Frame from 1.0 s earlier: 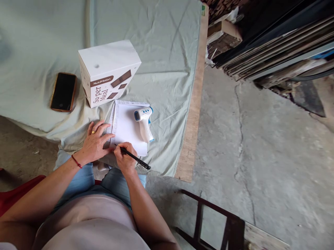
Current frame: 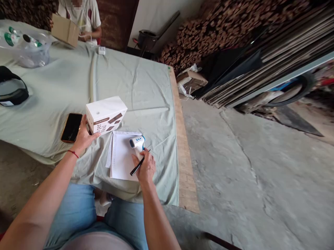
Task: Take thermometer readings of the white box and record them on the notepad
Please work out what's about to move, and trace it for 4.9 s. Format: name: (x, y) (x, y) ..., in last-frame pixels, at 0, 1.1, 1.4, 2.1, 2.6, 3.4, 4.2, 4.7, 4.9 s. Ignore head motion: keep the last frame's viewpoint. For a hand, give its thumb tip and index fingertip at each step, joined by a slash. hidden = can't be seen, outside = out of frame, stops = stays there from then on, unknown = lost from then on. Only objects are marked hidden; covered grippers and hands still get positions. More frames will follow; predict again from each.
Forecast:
white Super Meal box: (106, 115) (101, 128) (103, 129) (108, 117) stops
white and blue infrared thermometer: (139, 146) (115, 129) (130, 138) (140, 154) stops
black pen: (139, 164) (132, 150) (143, 164) (142, 184) (137, 186) (135, 187) (137, 187) (140, 192) (147, 177)
left hand: (100, 134)/(90, 118) (93, 133)/(94, 131) (96, 136)/(92, 127) (114, 166)/(112, 156) (114, 174)/(118, 166) (114, 174)/(117, 166) (114, 175)/(117, 166) (114, 175)/(117, 166) (101, 154)/(95, 147)
right hand: (134, 154)/(140, 155) (115, 134)/(123, 138) (128, 148)/(136, 149) (125, 171)/(124, 170) (120, 175)/(117, 175) (120, 175)/(118, 176) (122, 175)/(119, 176) (127, 175)/(124, 175) (138, 165)/(141, 162)

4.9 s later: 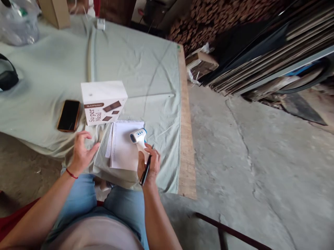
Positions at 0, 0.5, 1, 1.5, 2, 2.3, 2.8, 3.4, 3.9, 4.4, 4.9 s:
white Super Meal box: (103, 103) (98, 101) (95, 103) (96, 102) (97, 98) (100, 97) (105, 100) stops
white and blue infrared thermometer: (140, 140) (135, 125) (114, 105) (119, 104) (136, 122) (143, 132) (142, 138) stops
black pen: (147, 167) (154, 149) (132, 129) (136, 128) (144, 145) (145, 148) (141, 174) (134, 179) stops
left hand: (99, 143)/(93, 136) (85, 111)/(81, 104) (85, 115)/(86, 109) (89, 116)/(85, 109) (93, 116)/(80, 103) (91, 119)/(80, 108) (114, 162)/(117, 151) stops
right hand: (138, 154)/(141, 152) (134, 133)/(137, 134) (116, 112)/(120, 117) (121, 111)/(123, 116) (133, 132)/(140, 132) (144, 138)/(143, 136) (125, 161)/(123, 160) (121, 165)/(119, 168) stops

